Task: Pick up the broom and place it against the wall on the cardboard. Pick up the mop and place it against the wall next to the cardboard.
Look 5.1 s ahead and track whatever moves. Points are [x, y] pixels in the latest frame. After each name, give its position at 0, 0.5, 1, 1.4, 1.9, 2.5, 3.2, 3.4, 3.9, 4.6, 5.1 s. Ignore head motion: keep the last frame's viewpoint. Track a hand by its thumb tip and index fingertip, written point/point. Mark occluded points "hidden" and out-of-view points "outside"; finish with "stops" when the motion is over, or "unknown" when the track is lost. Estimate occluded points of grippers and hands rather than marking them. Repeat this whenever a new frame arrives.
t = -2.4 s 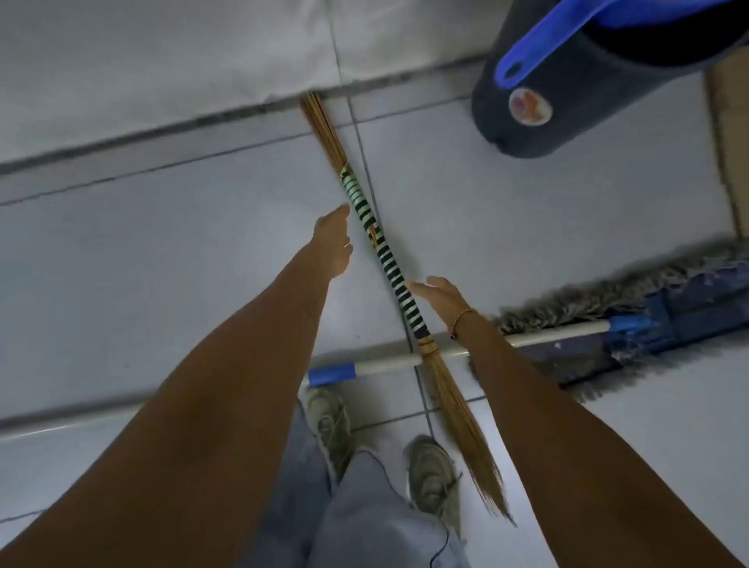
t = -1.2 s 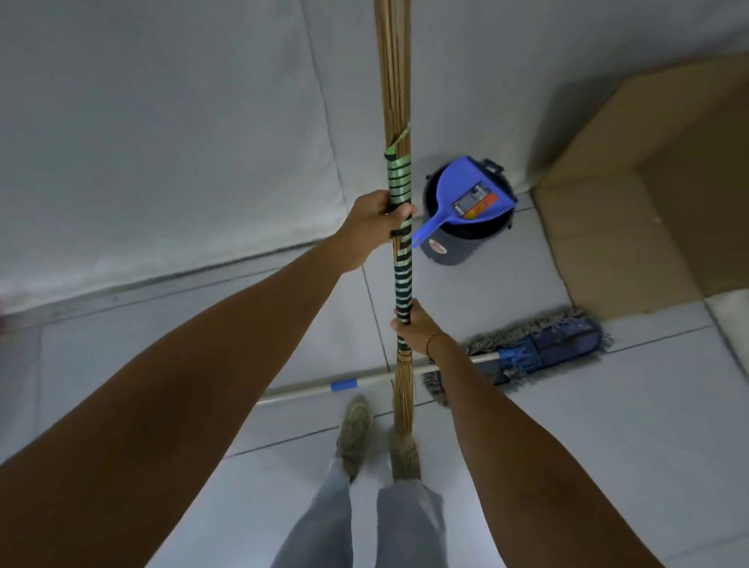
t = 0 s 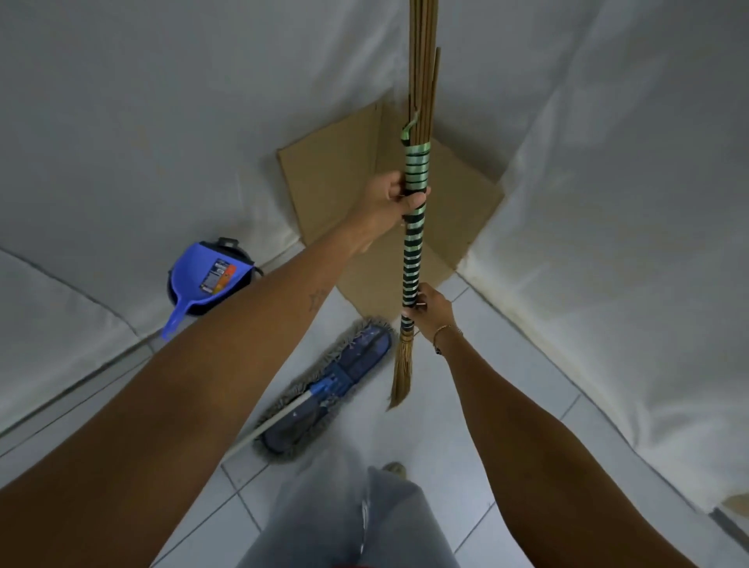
stick broom with green and black striped handle: [411, 267] [424, 196] [408, 152] [388, 161] [375, 180] [381, 181] [380, 151] stops
left hand: [421, 203]/[421, 188] [448, 97]/[442, 87] [440, 30]/[428, 29] [408, 61]/[402, 57] [386, 92]/[378, 87] [384, 99]/[377, 95] [357, 217]/[333, 214] [349, 305]/[315, 299] [254, 461]/[214, 480] outside outside
right hand: [404, 313]/[409, 296] [426, 207]/[429, 196] [416, 137]/[419, 133] [397, 132]/[399, 133] [381, 151]/[382, 151] [392, 147]/[388, 146] [380, 218]/[363, 209] [363, 276]/[351, 266] [273, 409]/[259, 394] [53, 540]/[59, 516] outside

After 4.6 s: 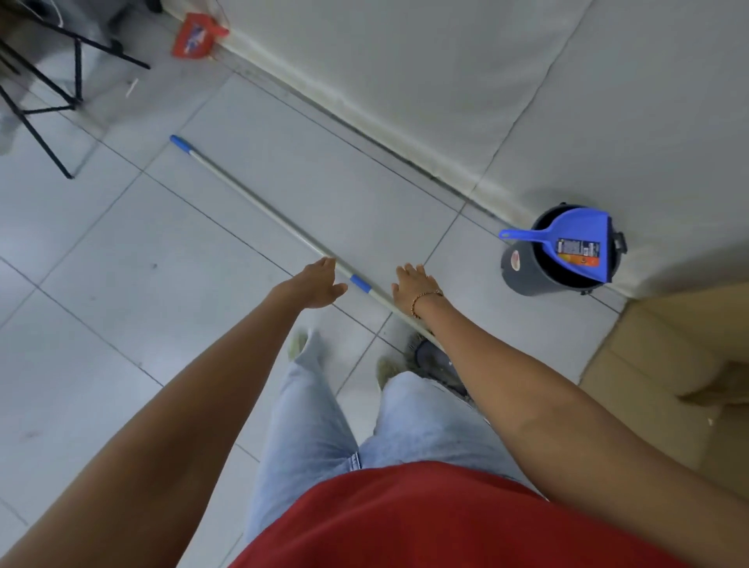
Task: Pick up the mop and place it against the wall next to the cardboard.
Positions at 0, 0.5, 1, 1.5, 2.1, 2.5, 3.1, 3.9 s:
blue flat mop with white pole: [360, 283] [360, 283] [360, 283] [357, 280] [369, 236] [402, 157] [492, 145] outside
left hand: [345, 285]/[330, 256] [286, 214]/[280, 201] [293, 199]/[293, 214] [314, 228]/[305, 236] [314, 153]/[319, 157] outside outside unknown
right hand: [395, 285]/[401, 272] [326, 245]/[336, 243] [350, 279]/[359, 268] [350, 282]/[358, 277] [370, 248]/[377, 246] [410, 182]/[420, 177] [487, 185]/[508, 169] outside

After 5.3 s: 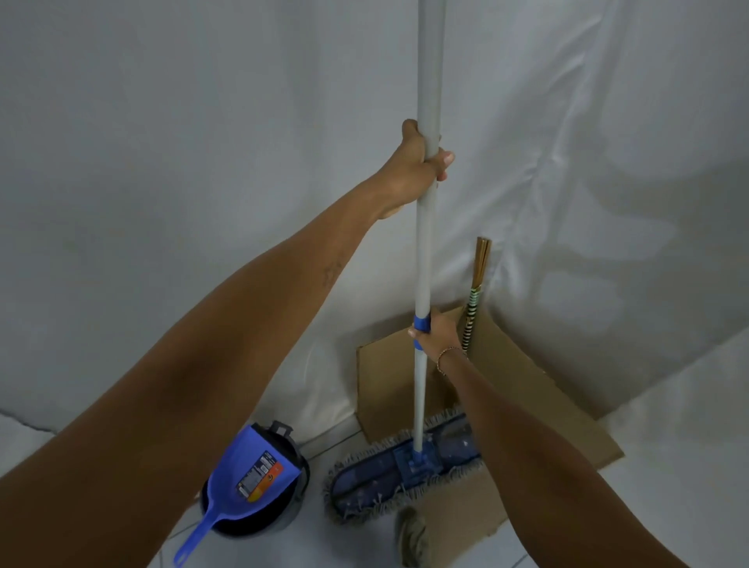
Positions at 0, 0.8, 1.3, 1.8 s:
blue flat mop with white pole: [423, 327] [449, 288] [440, 300] [434, 295]
left hand: [449, 156]/[434, 142] [475, 169]/[462, 163] [455, 207]/[448, 202] [439, 204]/[434, 199]
right hand: [411, 331]/[418, 321] [430, 304]/[435, 298] [423, 319]/[428, 315] [418, 313]/[422, 309]

